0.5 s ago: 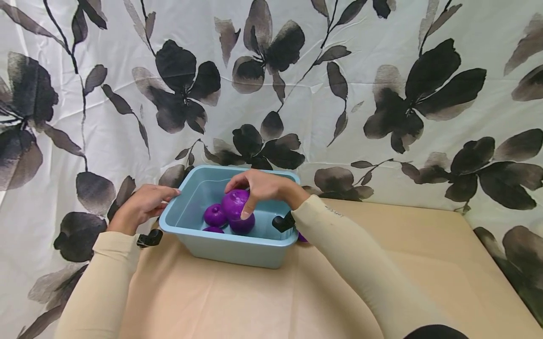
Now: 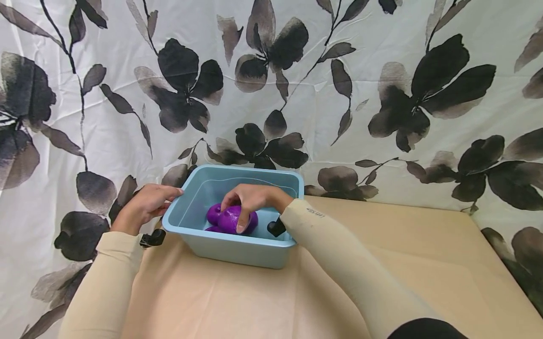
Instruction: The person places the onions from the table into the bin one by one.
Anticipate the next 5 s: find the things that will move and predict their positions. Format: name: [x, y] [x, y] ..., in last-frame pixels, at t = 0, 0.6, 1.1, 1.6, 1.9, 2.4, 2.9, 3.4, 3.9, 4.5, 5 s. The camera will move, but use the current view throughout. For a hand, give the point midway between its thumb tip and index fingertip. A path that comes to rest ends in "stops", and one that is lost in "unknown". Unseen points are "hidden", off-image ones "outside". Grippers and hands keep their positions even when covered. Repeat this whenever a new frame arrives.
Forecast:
purple onion: [233, 220] [236, 225] [236, 229] [268, 233] stops
purple onion: hidden hidden hidden [312, 231] [312, 231] [312, 231] [313, 230] [318, 230] [329, 226] [319, 221] [287, 211]
right hand: [235, 222] [238, 229] [237, 228] [251, 191] [295, 181] [316, 223] [313, 232] [320, 232] [331, 227] [322, 218] [290, 211]

